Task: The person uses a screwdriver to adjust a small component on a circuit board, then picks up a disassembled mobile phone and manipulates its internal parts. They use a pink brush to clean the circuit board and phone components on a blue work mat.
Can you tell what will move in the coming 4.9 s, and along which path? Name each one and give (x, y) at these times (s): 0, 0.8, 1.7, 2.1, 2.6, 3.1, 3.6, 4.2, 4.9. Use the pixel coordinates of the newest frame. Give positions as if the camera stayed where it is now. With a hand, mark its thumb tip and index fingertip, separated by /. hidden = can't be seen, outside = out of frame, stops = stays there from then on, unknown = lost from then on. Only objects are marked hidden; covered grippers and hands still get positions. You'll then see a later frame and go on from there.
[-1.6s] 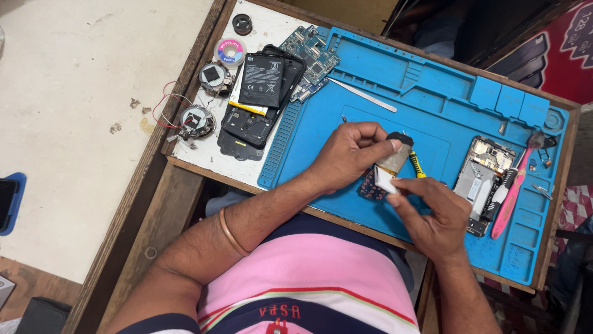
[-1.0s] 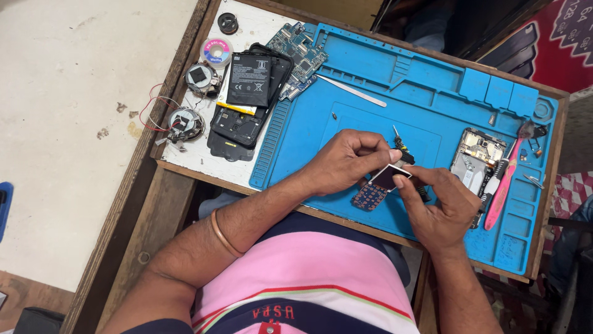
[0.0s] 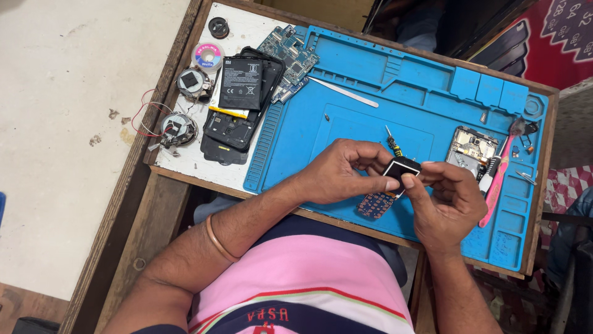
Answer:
keypad phone circuit board with display: (389, 186) (399, 179) (395, 173) (396, 174) (398, 179) (399, 179) (397, 181) (390, 169) (393, 185)
left hand: (391, 187)/(399, 175) (394, 192)/(398, 184) (391, 175)/(388, 180) (393, 180)/(394, 177) (393, 182)/(397, 178) (392, 183)/(399, 171) (393, 184)/(391, 182) (384, 155)/(386, 162) (392, 177)/(406, 197)
right hand: (409, 177)/(428, 166) (430, 164)/(432, 157) (423, 165)/(427, 153) (425, 165)/(427, 155) (422, 172)/(427, 160) (418, 177)/(427, 161) (420, 175)/(426, 163) (426, 168)/(427, 148) (417, 177)/(420, 173)

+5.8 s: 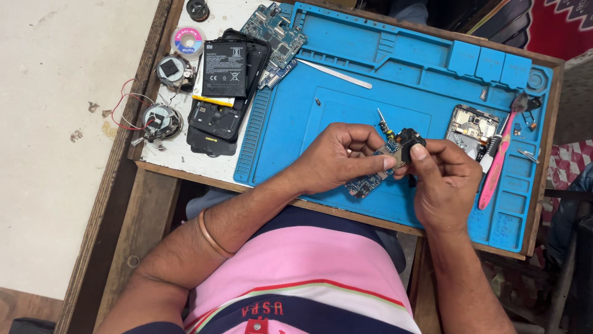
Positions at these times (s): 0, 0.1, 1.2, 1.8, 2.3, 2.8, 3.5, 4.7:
keypad phone circuit board with display: (386, 163) (387, 163) (380, 177) (385, 167) (385, 163) (386, 162) (397, 165) (398, 161)
left hand: (388, 163)/(386, 163) (389, 164)/(387, 163) (389, 158)/(385, 154) (389, 159)/(392, 146) (387, 156)/(392, 143) (388, 158)/(398, 125) (392, 162)/(403, 145) (386, 147)/(395, 136)
right hand: (416, 150)/(412, 146) (419, 148)/(411, 147) (407, 153)/(399, 157) (402, 157)/(400, 146) (403, 157)/(401, 145) (401, 154)/(407, 137) (413, 155)/(434, 134) (418, 148)/(415, 130)

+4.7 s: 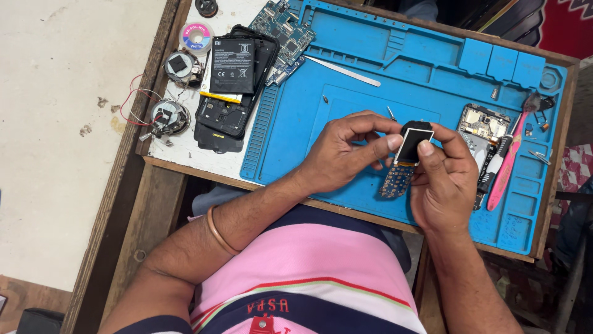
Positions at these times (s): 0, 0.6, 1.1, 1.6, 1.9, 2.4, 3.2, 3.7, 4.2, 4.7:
keypad phone circuit board with display: (406, 160) (395, 144) (398, 144) (394, 145) (394, 145) (394, 149) (395, 154) (413, 147) (388, 141) (392, 161)
left hand: (394, 146)/(403, 134) (381, 124)/(383, 122) (382, 125)/(387, 122) (385, 130)/(390, 108) (382, 130)/(392, 106) (388, 139)/(397, 110) (385, 132)/(393, 117) (394, 146)/(402, 123) (375, 116)/(396, 126) (390, 133)/(407, 142)
right hand: (427, 146)/(424, 128) (395, 157)/(408, 122) (409, 150)/(406, 135) (405, 153)/(406, 138) (403, 154)/(405, 140) (406, 154)/(407, 138) (410, 152)/(404, 149) (405, 151)/(420, 145) (440, 137)/(442, 124) (421, 140)/(426, 131)

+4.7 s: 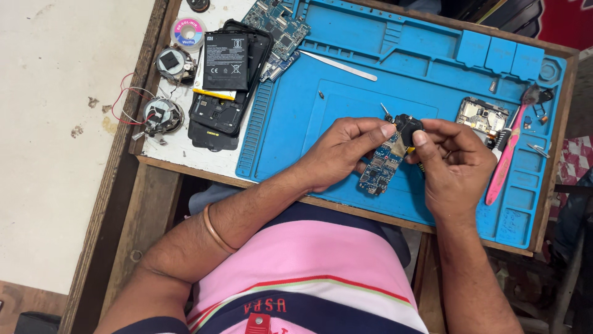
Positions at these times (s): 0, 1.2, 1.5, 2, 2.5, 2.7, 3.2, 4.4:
left hand: (387, 127)/(404, 137) (397, 165)/(404, 149) (397, 170)/(406, 150) (399, 169)/(407, 152) (392, 140)/(404, 148) (396, 148)/(401, 156) (395, 150)/(396, 158) (394, 143)/(397, 150)
right hand: (419, 134)/(424, 125) (425, 133)/(426, 135) (425, 135)/(428, 132) (425, 135)/(429, 133) (426, 134)/(430, 134) (426, 134)/(430, 134) (422, 136)/(424, 139) (409, 148)/(417, 126)

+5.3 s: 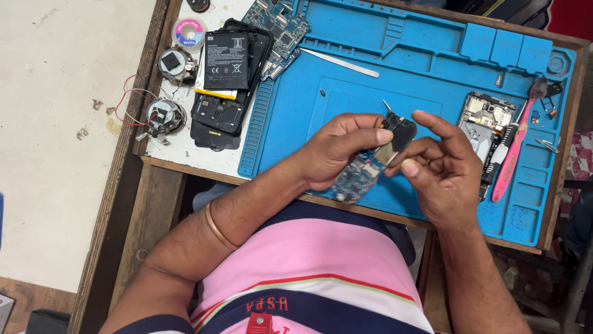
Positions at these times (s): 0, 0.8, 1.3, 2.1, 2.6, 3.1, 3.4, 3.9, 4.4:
keypad phone circuit board with display: (374, 159) (395, 158) (405, 157) (400, 143) (398, 145) (404, 145) (402, 130) (400, 133) (401, 138)
left hand: (386, 130)/(395, 147) (401, 136)/(411, 144) (399, 161)/(409, 143) (397, 149)/(403, 126) (399, 151)/(395, 131) (394, 138)/(396, 133) (392, 133)/(394, 125) (392, 136)/(388, 136) (389, 139)/(391, 119)
right hand: (404, 166)/(417, 118) (420, 156)/(430, 148) (415, 147)/(423, 138) (417, 140)/(433, 110) (417, 135)/(432, 109) (418, 132)/(429, 121) (390, 151)/(415, 113) (398, 148)/(412, 119) (399, 150)/(411, 121)

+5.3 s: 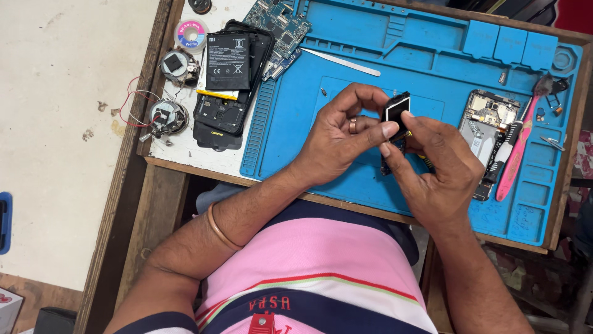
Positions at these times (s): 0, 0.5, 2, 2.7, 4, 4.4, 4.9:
keypad phone circuit board with display: (394, 133) (385, 130) (388, 141) (392, 142) (394, 145) (390, 148) (386, 152)
left hand: (387, 128)/(387, 103) (377, 115)/(380, 103) (383, 123)/(387, 107) (389, 132)/(397, 112) (392, 133)/(400, 118) stops
right hand: (384, 144)/(405, 112) (405, 140)/(429, 109) (403, 141)/(404, 136) (410, 139)/(420, 113) (416, 140)/(422, 123) (416, 140)/(420, 125) (417, 137)/(418, 130)

